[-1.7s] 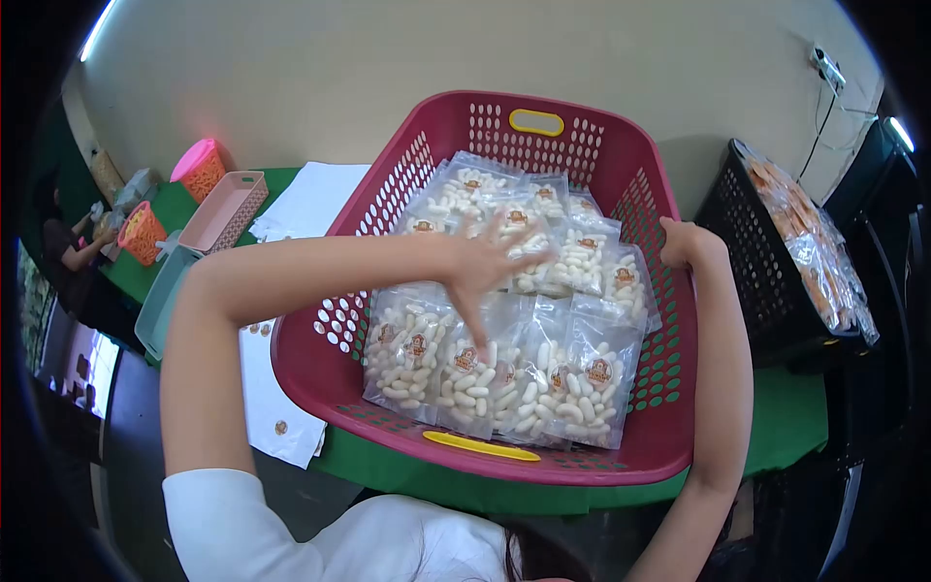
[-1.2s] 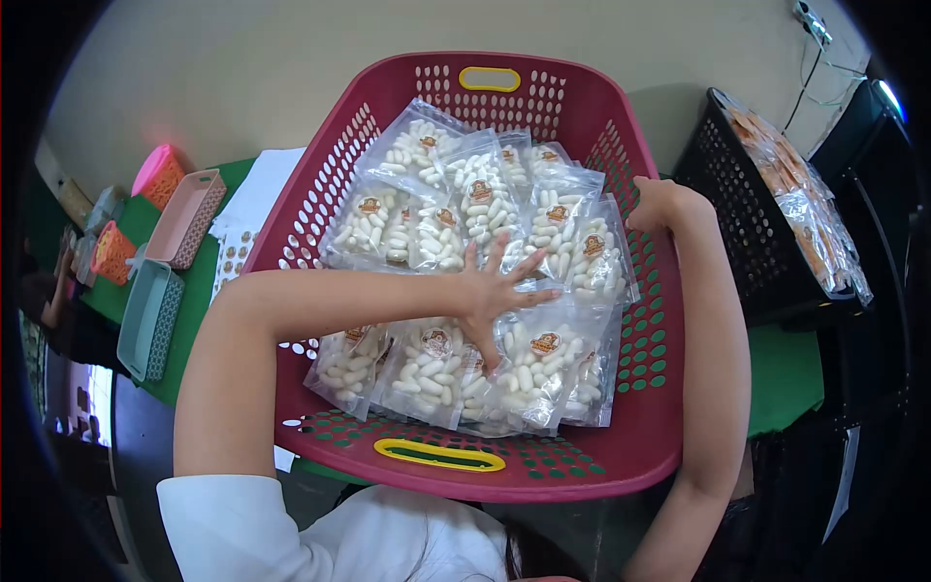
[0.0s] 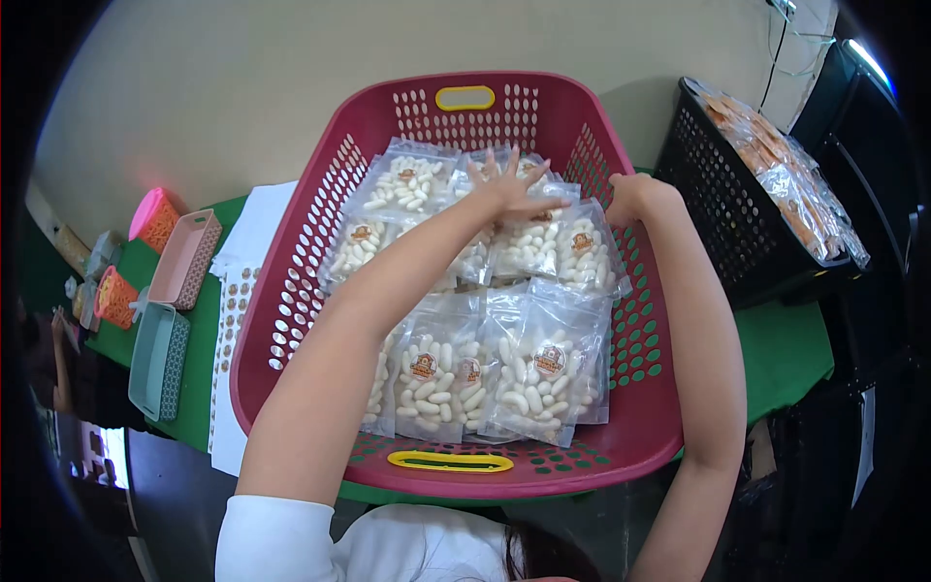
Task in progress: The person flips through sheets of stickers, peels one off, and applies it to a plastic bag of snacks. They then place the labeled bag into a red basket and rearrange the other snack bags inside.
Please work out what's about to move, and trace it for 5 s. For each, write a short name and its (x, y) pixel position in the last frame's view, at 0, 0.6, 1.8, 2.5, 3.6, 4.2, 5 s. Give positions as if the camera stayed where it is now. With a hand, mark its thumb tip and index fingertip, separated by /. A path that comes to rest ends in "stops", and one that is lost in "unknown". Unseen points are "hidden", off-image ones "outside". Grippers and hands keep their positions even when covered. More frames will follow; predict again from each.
red laundry basket: (463, 284) (468, 297) (462, 274) (483, 245) (451, 282) stops
clear bag of white snacks: (371, 378) (371, 378) (371, 378) (371, 378) (371, 378) (283, 350) (343, 335)
left hand: (566, 212)/(543, 163) (556, 195)/(538, 175) (550, 340)/(539, 239) (240, 494)/(219, 406) (211, 486)/(217, 465) (254, 378)/(214, 307) (325, 323)/(314, 290)
right hand: (625, 219)/(619, 207) (611, 221)/(618, 189) (606, 223)/(617, 192) (612, 206)/(620, 174) (370, 312)/(351, 270) (264, 253)/(270, 247) (431, 322)/(431, 281)

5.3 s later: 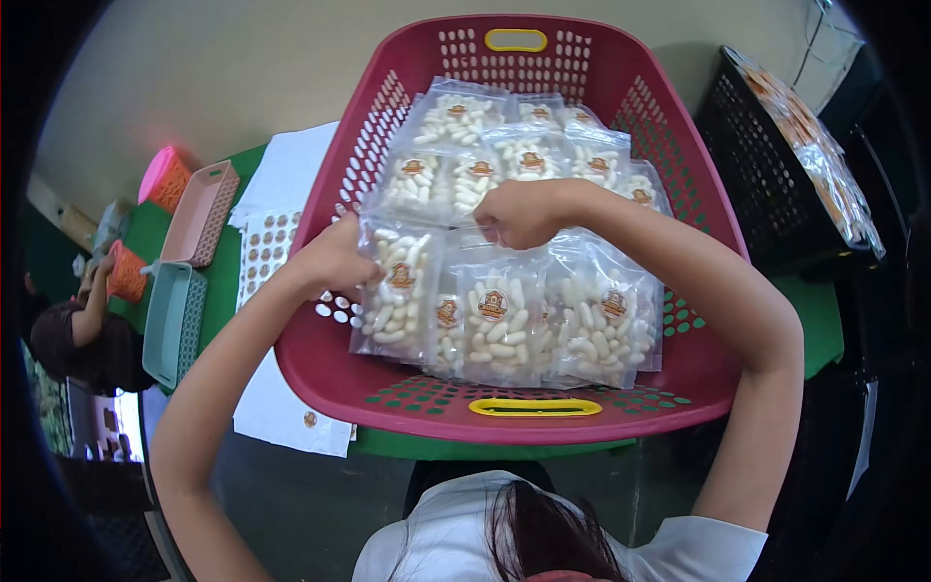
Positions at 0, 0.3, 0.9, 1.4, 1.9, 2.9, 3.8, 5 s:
clear bag of white snacks: (397, 287) (387, 303) stops
round logo sticker: hidden hidden hidden (374, 287) (374, 287) (404, 270) (335, 384) (320, 372)
left hand: (388, 270)/(377, 232) (440, 323)/(457, 224) (522, 379)/(555, 305) (212, 402)/(205, 369) (298, 447)/(286, 422) (266, 431)/(268, 413) (256, 373)/(263, 370) (286, 410)/(250, 368)
right hand: (505, 253)/(488, 227) (581, 290)/(547, 259) (611, 326)/(564, 308) (552, 458)/(534, 398) (303, 353)/(304, 338) (317, 293)/(329, 276) (257, 374)/(259, 365) (290, 355)/(292, 329)

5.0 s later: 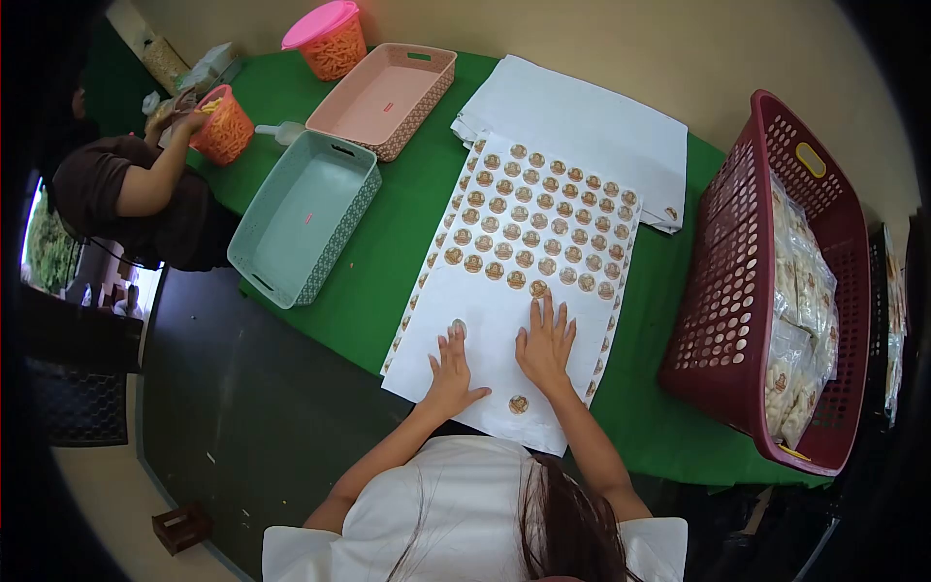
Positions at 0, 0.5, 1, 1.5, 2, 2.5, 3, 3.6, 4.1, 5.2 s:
round logo sticker: (458, 327) (462, 320) (467, 320) (468, 318) (470, 315) (471, 312) (450, 309) (548, 383) (523, 356) (407, 245)
right hand: (524, 332)/(538, 304) (525, 328)/(540, 299) (524, 329)/(538, 301) (521, 325)/(538, 299) (519, 327)/(538, 297) (471, 335)/(473, 318) (368, 309)/(371, 308) (441, 384)/(481, 377) (423, 392)/(457, 373) (288, 280)/(292, 258)

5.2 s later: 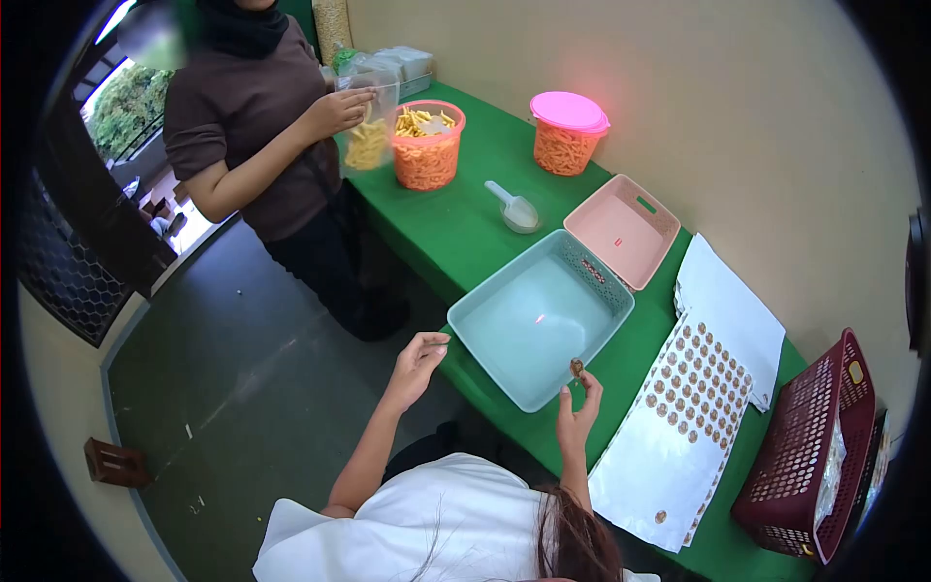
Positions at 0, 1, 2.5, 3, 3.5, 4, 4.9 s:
clear bag of yellow snacks: (368, 124) (368, 124) (558, 311) (581, 372) (572, 364) (559, 356) (595, 550)
round logo sticker: (576, 367) hidden (709, 442) (590, 392) (570, 370) (546, 372) (568, 545)
left hand: (443, 347)/(445, 338) (613, 477)/(595, 463) (555, 309)/(555, 309) (547, 368)/(550, 350) (538, 382)/(543, 361) (536, 367)/(540, 346) (577, 533)/(602, 510)
right hand: (565, 391)/(582, 373) (682, 520)/(712, 527) (684, 460)/(705, 448) (604, 404)/(595, 397) (572, 372)/(576, 380) (550, 378)/(554, 371) (576, 550)/(582, 541)

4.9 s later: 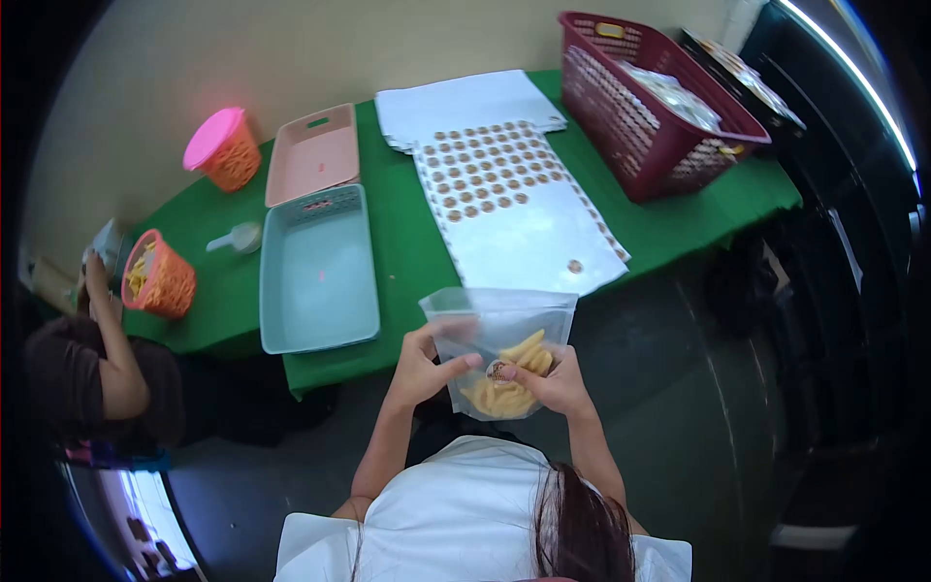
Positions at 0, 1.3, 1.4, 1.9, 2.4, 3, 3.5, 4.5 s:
red laundry basket: (658, 109) (658, 109) (658, 109) (658, 109) (658, 109) (658, 109) (637, 117) (640, 107)
clear bag of yellow snacks: (499, 354) (794, 298) (793, 280) (776, 223) (796, 199) (793, 121) (701, 74) (675, 107)
round logo sticker: (498, 372) hidden hidden hidden (784, 214) (788, 134) (692, 69) (711, 115)
left hand: (479, 360)/(473, 323) (764, 307)/(765, 305) (763, 293)/(766, 290) (753, 238)/(753, 232) (776, 197)/(767, 194) (748, 154)/(735, 134) (716, 142)/(699, 131) (711, 133)/(697, 127)
right hand: (506, 368)/(506, 357) (764, 313)/(766, 316) (765, 297)/(767, 300) (752, 235)/(753, 236) (786, 199)/(774, 198) (786, 153)/(778, 140) (703, 73)/(694, 75) (738, 160)/(738, 130)

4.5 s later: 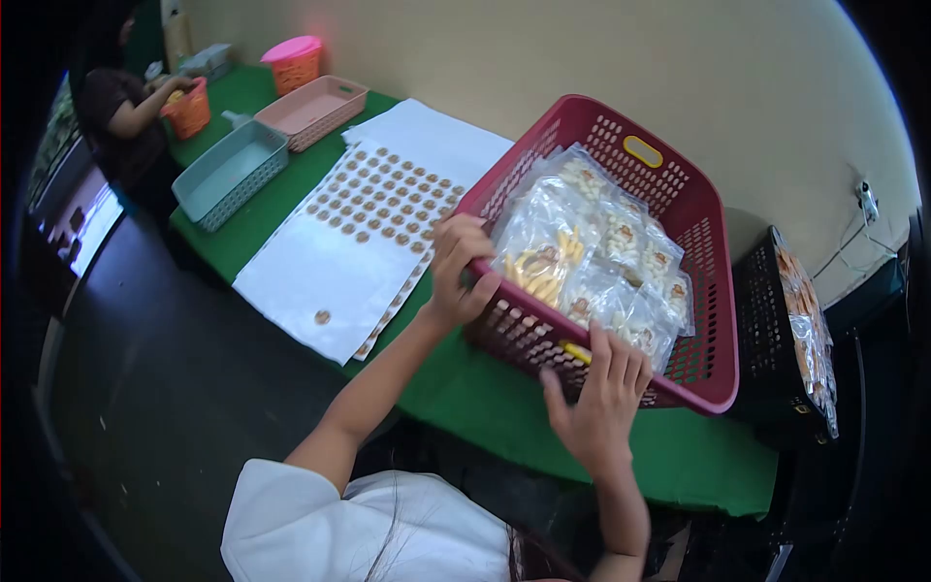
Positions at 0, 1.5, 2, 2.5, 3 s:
red laundry basket: (599, 255) (620, 253) (616, 261) stops
white sheet of round stickers: (346, 244) (346, 244) (343, 239) (341, 228) (343, 226)
left hand: (502, 276)/(490, 253) (281, 288)/(282, 269) (280, 286)/(283, 267) (277, 291)/(285, 265) (275, 299)/(292, 270)
right hand: (555, 373)/(601, 323) (561, 340)/(574, 323) (336, 264)/(347, 242) (342, 260)/(354, 241) unknown

